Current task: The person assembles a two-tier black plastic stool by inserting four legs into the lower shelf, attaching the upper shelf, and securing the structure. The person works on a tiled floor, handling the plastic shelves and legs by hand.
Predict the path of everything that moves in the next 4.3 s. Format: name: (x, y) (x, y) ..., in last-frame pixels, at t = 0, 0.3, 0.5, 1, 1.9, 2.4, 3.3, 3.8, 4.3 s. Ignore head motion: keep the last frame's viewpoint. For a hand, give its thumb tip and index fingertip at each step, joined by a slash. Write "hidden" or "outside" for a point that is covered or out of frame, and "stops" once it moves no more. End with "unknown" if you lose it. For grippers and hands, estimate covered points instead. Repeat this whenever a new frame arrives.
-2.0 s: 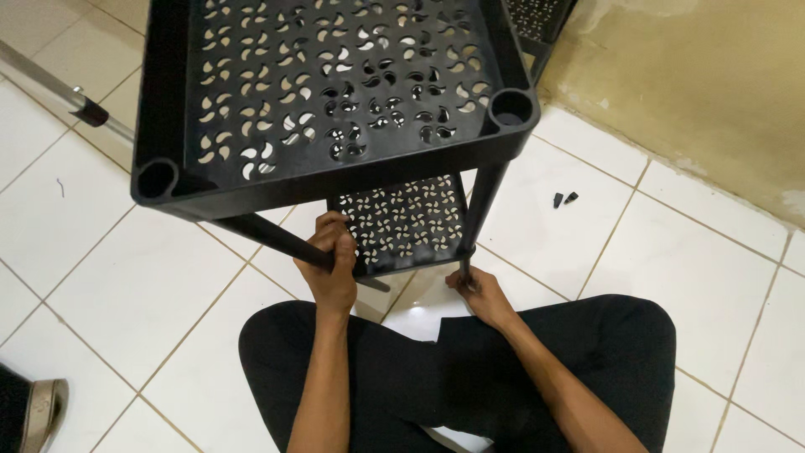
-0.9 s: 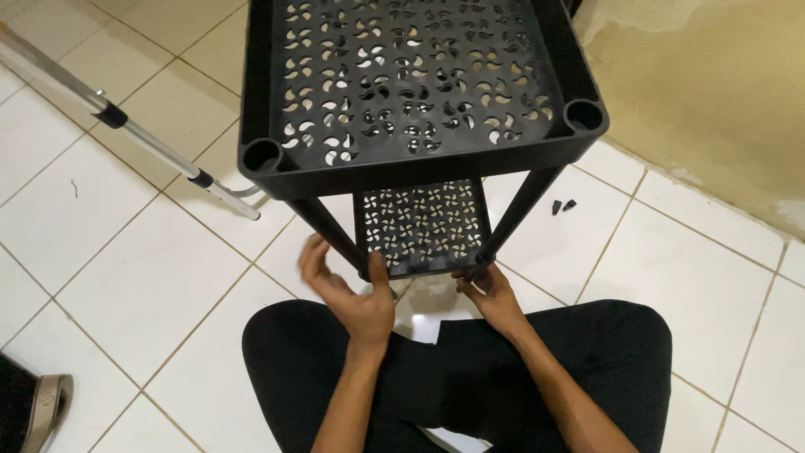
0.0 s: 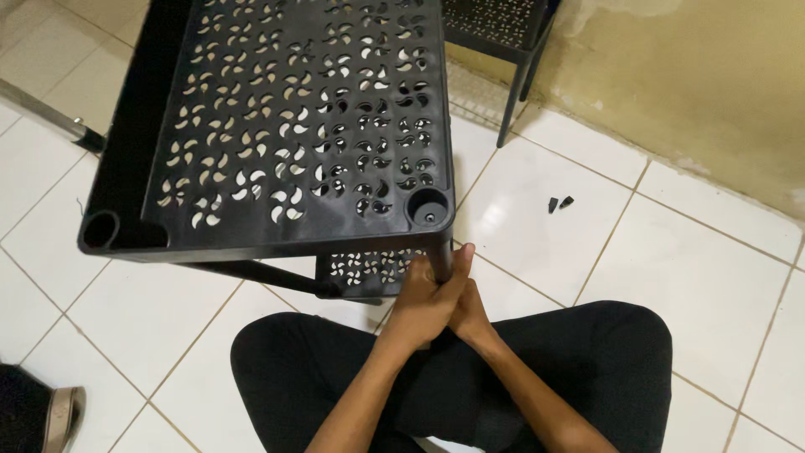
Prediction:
black two-tier plastic rack: (296, 145) (310, 154) (318, 138) (340, 121) (395, 116) (424, 123) (424, 128) (404, 106) (402, 132)
left hand: (473, 255)/(456, 290) (475, 255)/(467, 264) (475, 257)/(460, 282) (368, 308)/(313, 284) (330, 282)/(313, 248) (377, 290)/(380, 292) (380, 293)/(382, 294) (374, 292)/(379, 302) (379, 293)/(377, 295)
right hand: (431, 294)/(431, 283) (427, 290)/(431, 273) (428, 296)/(434, 278) (452, 311)/(471, 248) (465, 236)/(479, 248) (445, 286)/(446, 285) (450, 289)/(456, 265) (450, 204)/(464, 246) (455, 222)/(474, 252)

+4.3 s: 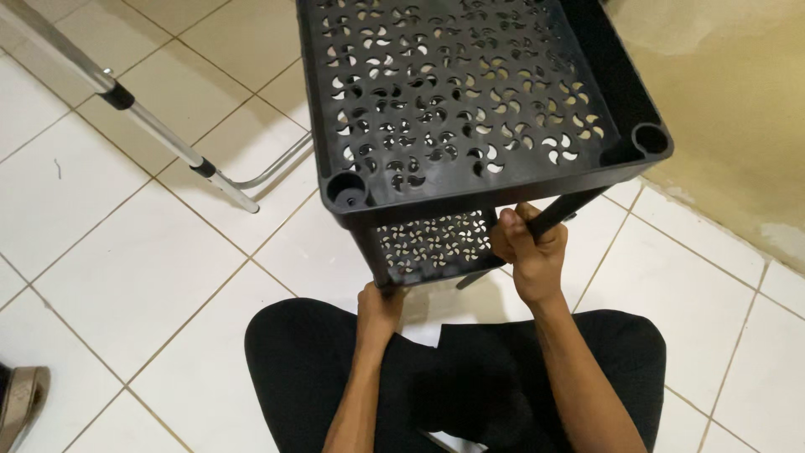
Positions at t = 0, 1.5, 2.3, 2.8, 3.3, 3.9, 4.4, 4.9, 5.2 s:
black two-tier plastic rack: (459, 126) (457, 119) (467, 115) (446, 97) (444, 112) (467, 114) (479, 93) (493, 93) (489, 97)
left hand: (400, 285)/(397, 287) (411, 288)/(371, 258) (362, 227)/(371, 200) (384, 260)/(384, 246) (337, 189)/(343, 193) (300, 271)/(328, 233) (360, 228)/(358, 218) (367, 235)/(364, 223) (360, 234)/(357, 221)
right hand: (507, 216)/(522, 246) (481, 287)/(488, 257) (511, 212)/(520, 179) (501, 289)/(485, 265) (514, 257)/(552, 223) (523, 255)/(524, 240) (512, 273)/(510, 270) (643, 218)/(620, 163) (551, 164)/(548, 148)

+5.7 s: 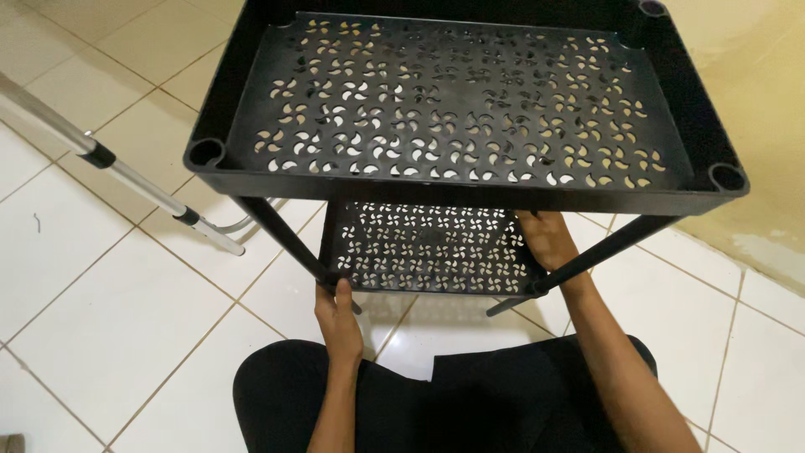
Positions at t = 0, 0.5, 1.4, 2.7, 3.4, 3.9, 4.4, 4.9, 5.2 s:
black two-tier plastic rack: (459, 145) (466, 142) (471, 143) (479, 142) (478, 137) (476, 135) (431, 159) (467, 136) (492, 144)
left hand: (343, 278)/(340, 263) (346, 281)/(344, 269) (345, 283)/(342, 269) (353, 295)/(350, 278) (358, 294)/(350, 285) (362, 289)/(353, 279) (415, 275)/(357, 260) (376, 252)/(393, 249) (426, 291)/(442, 297)
right hand: (523, 211)/(516, 201) (511, 203)/(512, 189) (535, 272)/(518, 265) (516, 285)/(501, 305) (520, 288)/(506, 309) (513, 289)/(502, 309) (463, 324)/(448, 341) (482, 313)/(477, 315) (499, 302)/(501, 287)

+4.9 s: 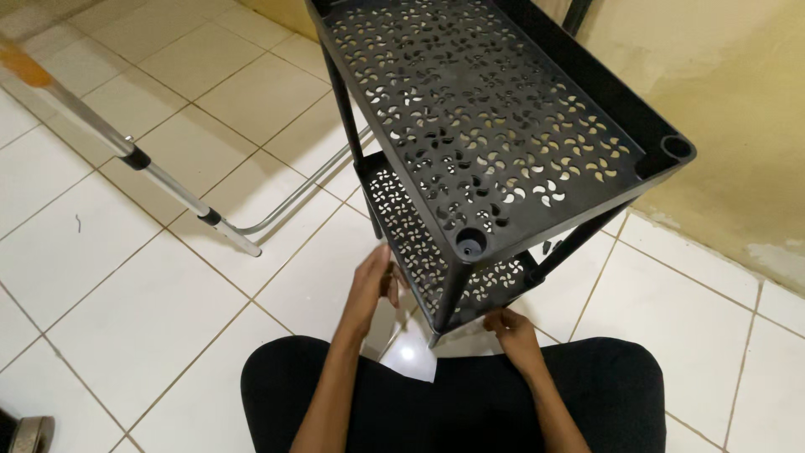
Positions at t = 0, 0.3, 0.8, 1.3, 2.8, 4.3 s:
black two-tier plastic rack: (478, 145) (501, 151) (519, 168) (527, 164) (507, 156) (508, 166)
left hand: (386, 249)/(403, 248) (435, 290)/(451, 297) (486, 322)/(485, 295) (380, 246)/(378, 239) (391, 294)/(393, 287) (391, 286)/(395, 286)
right hand: (490, 316)/(486, 318) (508, 307)/(511, 292) (525, 303)/(527, 280) (517, 321)/(514, 308) (569, 299)/(559, 294) (648, 245)/(646, 281)

